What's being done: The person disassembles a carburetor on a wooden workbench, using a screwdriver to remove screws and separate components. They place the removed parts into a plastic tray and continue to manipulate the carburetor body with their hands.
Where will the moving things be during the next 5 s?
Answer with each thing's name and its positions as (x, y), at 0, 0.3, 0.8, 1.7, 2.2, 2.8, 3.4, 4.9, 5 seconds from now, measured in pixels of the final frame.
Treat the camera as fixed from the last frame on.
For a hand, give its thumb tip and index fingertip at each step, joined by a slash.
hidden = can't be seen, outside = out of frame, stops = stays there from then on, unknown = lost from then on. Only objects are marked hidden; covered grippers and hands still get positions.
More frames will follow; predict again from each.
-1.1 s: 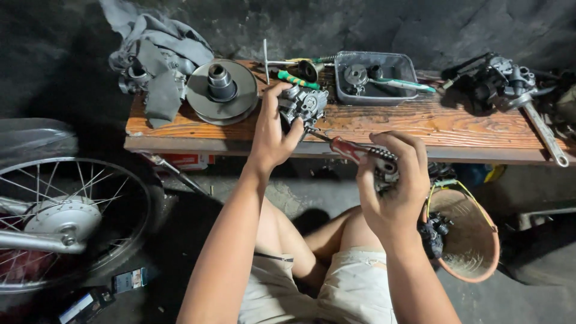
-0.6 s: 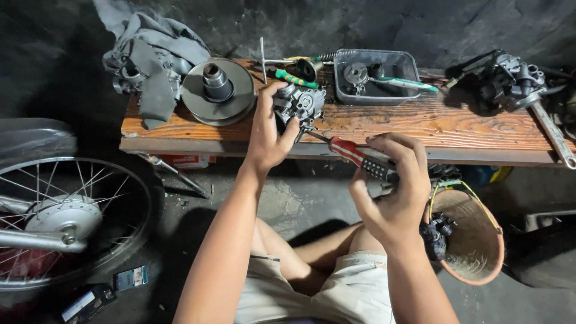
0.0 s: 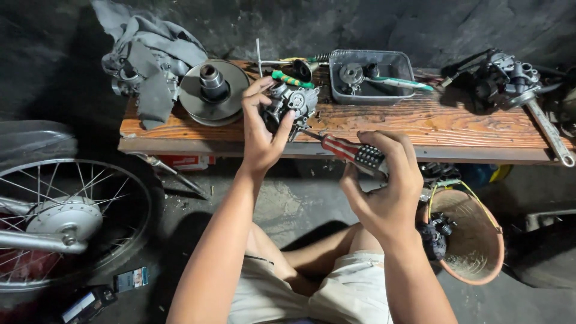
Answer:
left hand: (292, 110)/(271, 105) (297, 118)/(273, 125) (309, 132)/(309, 118) (313, 132)/(307, 118) stops
right hand: (354, 162)/(362, 135) (356, 161)/(362, 136) (358, 156)/(365, 139) (355, 152)/(370, 125) (347, 162)/(350, 139) (354, 165)/(364, 131) (362, 157)/(371, 127) (360, 154)/(369, 133) (358, 153)/(366, 130)

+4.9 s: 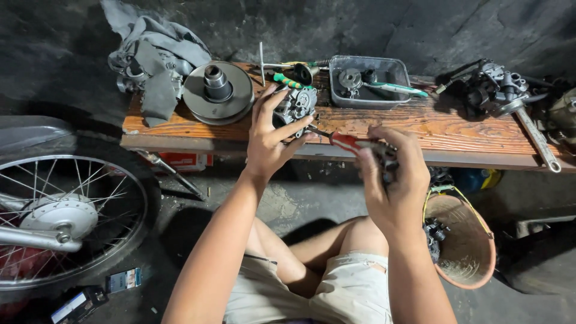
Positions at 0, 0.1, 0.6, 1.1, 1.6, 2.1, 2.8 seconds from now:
right hand: (364, 152)/(373, 132) (362, 151)/(370, 129) (361, 158)/(366, 138) (358, 155)/(375, 133) (357, 160)/(373, 134) (359, 170)/(361, 168) (350, 163)/(366, 137)

